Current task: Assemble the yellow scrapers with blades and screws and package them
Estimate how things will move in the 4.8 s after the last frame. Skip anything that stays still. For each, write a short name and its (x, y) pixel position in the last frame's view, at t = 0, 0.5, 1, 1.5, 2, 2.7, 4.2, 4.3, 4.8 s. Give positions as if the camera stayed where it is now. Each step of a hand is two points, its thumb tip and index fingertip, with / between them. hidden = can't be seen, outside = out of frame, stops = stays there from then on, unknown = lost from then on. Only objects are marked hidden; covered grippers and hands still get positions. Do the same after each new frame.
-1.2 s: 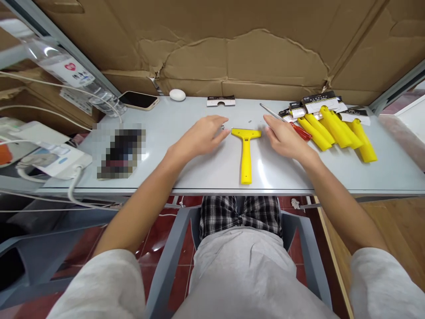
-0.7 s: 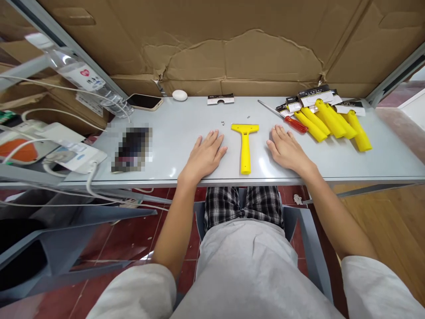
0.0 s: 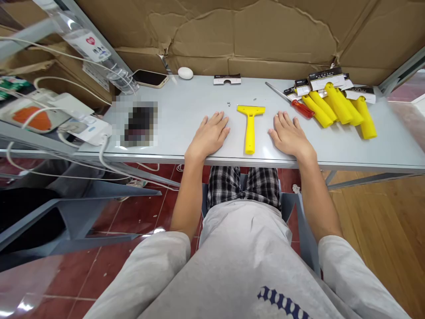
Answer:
small metal screw: (255, 99) (255, 99) (255, 99) (255, 99) (255, 99) (255, 99) (245, 104) stops
right hand: (271, 130)/(276, 117) (271, 130)/(276, 117) (271, 130)/(276, 117) (271, 130)/(276, 117) (271, 131)/(275, 118) (265, 95)/(260, 93) (244, 107)/(246, 108) stops

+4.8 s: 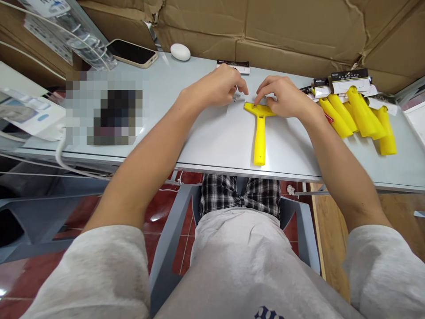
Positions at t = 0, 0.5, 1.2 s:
left hand: (242, 98)/(251, 99) (241, 101)/(252, 104) (244, 102)/(253, 108)

